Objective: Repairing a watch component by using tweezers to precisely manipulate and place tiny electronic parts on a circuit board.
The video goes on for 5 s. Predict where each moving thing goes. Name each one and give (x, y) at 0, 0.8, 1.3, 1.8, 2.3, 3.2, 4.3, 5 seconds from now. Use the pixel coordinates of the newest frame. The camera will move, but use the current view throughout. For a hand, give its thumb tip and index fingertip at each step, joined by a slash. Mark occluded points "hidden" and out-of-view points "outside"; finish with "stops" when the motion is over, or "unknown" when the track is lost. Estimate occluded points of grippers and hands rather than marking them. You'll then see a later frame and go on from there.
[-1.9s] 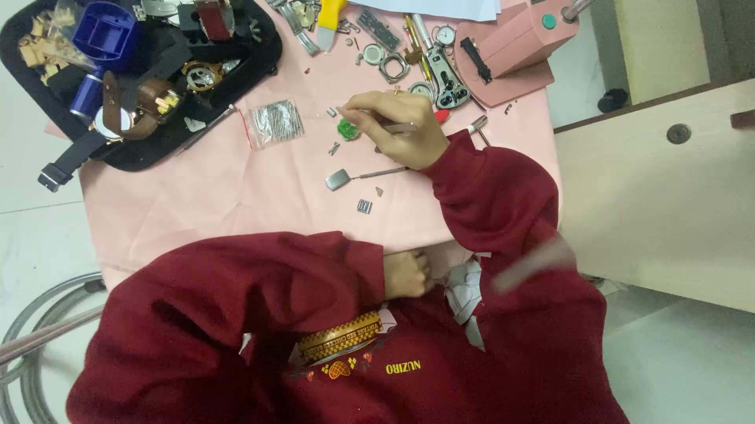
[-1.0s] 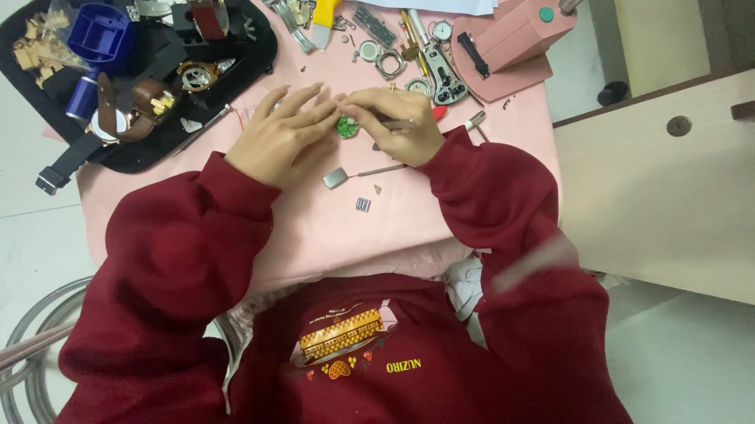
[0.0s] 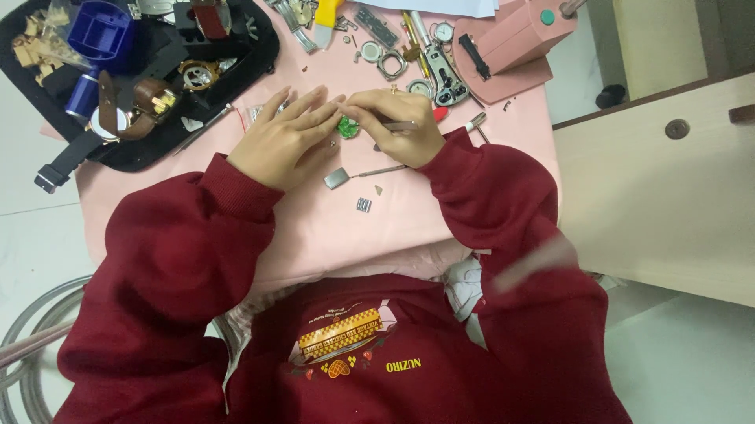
metal tweezers: (392, 125) (390, 125) (388, 128) (387, 127) (404, 118) (409, 176) stops
left hand: (335, 146)/(344, 112) (333, 145)/(344, 113) (336, 147)/(343, 114) (335, 149)/(343, 114) (348, 149)/(341, 93) (355, 143)/(358, 109) stops
right hand: (346, 107)/(341, 113) (345, 107)/(340, 111) (344, 110)/(338, 113) (343, 108)/(336, 111) (364, 101)/(362, 100) (371, 164)/(364, 158) stops

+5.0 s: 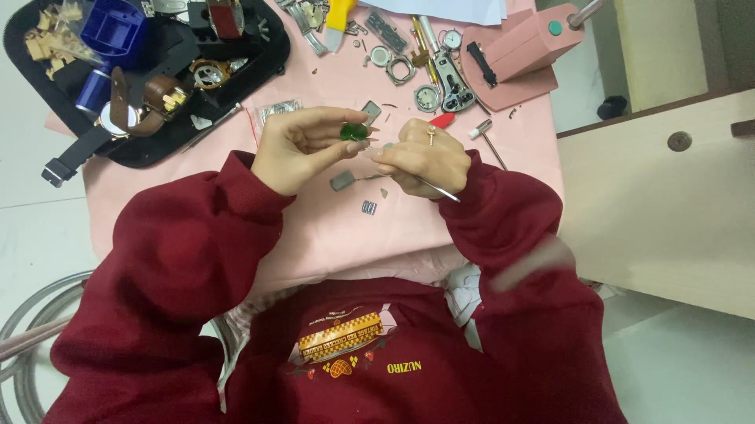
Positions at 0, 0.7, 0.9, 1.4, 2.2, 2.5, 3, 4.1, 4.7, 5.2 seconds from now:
round green circuit board: (354, 133) (356, 136) (356, 137) (356, 139) (348, 141) (343, 139) (337, 107) (306, 87) (288, 83) (326, 88)
metal tweezers: (415, 178) (415, 178) (416, 176) (421, 158) (413, 127) (409, 122) (398, 100) (359, 135) (327, 112) (337, 143)
left hand: (363, 146)/(366, 112) (362, 149)/(368, 116) (361, 148)/(367, 117) (362, 151)/(368, 120) (362, 153)/(369, 127) (365, 153)/(368, 124) (346, 128)/(338, 82) (332, 122)/(352, 122) (308, 94)/(332, 98) (346, 112)/(345, 118)
right hand: (380, 163)/(373, 156) (379, 164)/(373, 158) (386, 164)/(378, 156) (383, 143)/(375, 140) (394, 98)/(378, 107) (395, 97)/(373, 99) (400, 73)/(381, 71) (344, 142)/(337, 124) (330, 179)/(318, 123) unknown

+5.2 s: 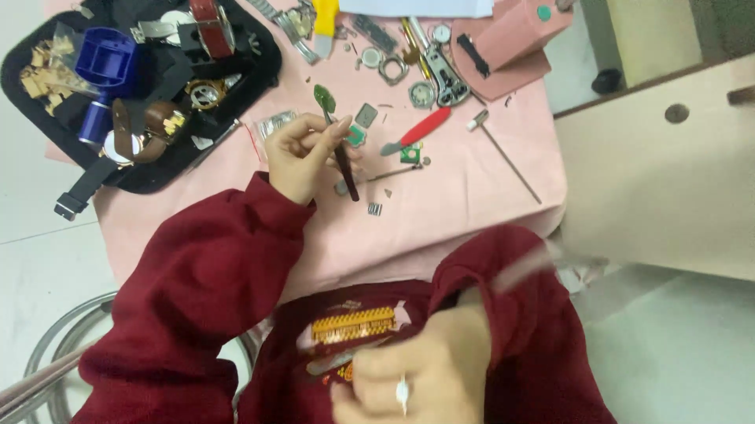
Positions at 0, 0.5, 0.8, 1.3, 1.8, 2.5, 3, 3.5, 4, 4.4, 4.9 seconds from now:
round green circuit board: (324, 99) (313, 99) (328, 106) (343, 136) (368, 141) (370, 159) (368, 149) (357, 141) (360, 141) (358, 136) (350, 144)
metal tweezers: (341, 155) (344, 155) (357, 159) (378, 171) (403, 174) (402, 178) (404, 176) (405, 172) (404, 173) (403, 171) (399, 176)
left hand: (348, 124)/(347, 130) (348, 123)/(327, 137) (362, 132)/(350, 133) (382, 160)/(379, 147) (370, 143)/(372, 132) (375, 152)/(382, 153) (369, 143)/(377, 141) (367, 147)/(370, 136) (358, 132)/(367, 126) (364, 140)/(358, 114) (353, 131)/(351, 121)

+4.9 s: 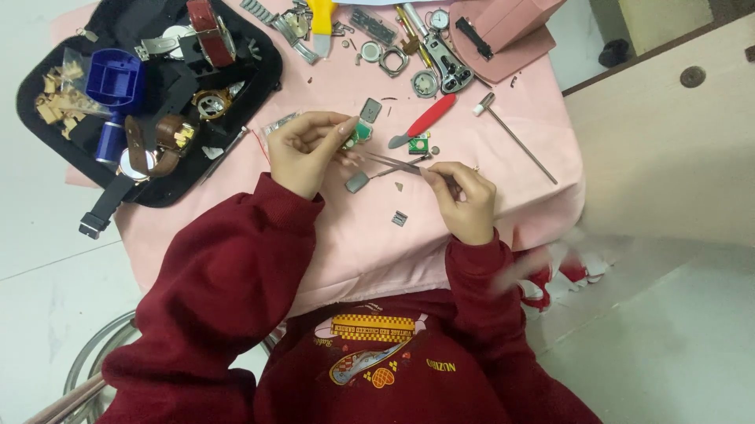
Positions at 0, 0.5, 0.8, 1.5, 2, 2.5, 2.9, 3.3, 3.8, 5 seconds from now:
round green circuit board: (349, 138) (343, 139) (335, 117) (346, 128) (350, 129) (345, 129) (348, 131) (343, 124) (350, 131) (341, 126)
left hand: (351, 125)/(348, 114) (347, 120)/(344, 116) (348, 121)/(340, 101) (345, 117)/(344, 104) (352, 127)/(351, 113) stops

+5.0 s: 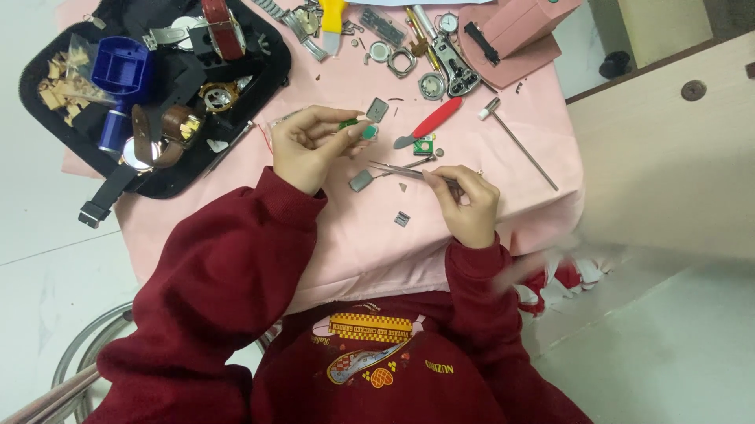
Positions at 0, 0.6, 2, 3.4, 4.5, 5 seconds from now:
left hand: (357, 128)/(357, 113) (356, 126)/(354, 107) (347, 115)/(345, 90) (354, 121)/(351, 102) stops

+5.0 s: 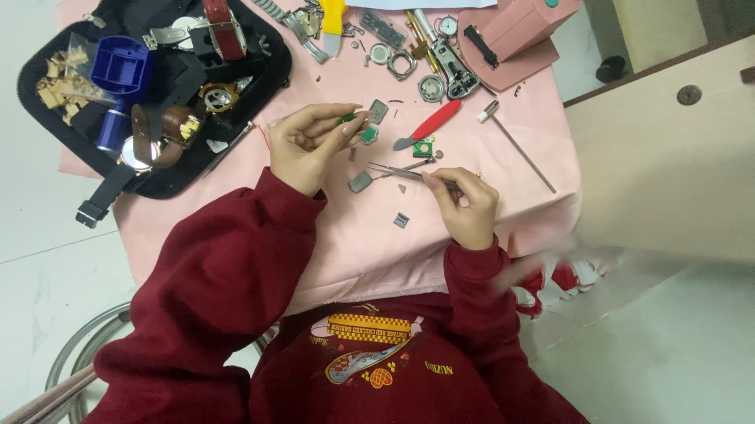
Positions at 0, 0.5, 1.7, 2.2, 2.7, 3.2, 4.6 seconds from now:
left hand: (354, 124)/(354, 105) (352, 123)/(353, 106) (343, 107)/(351, 98) (350, 118)/(349, 101) (351, 120)/(353, 106) (352, 119)/(353, 105) (358, 126)/(355, 105)

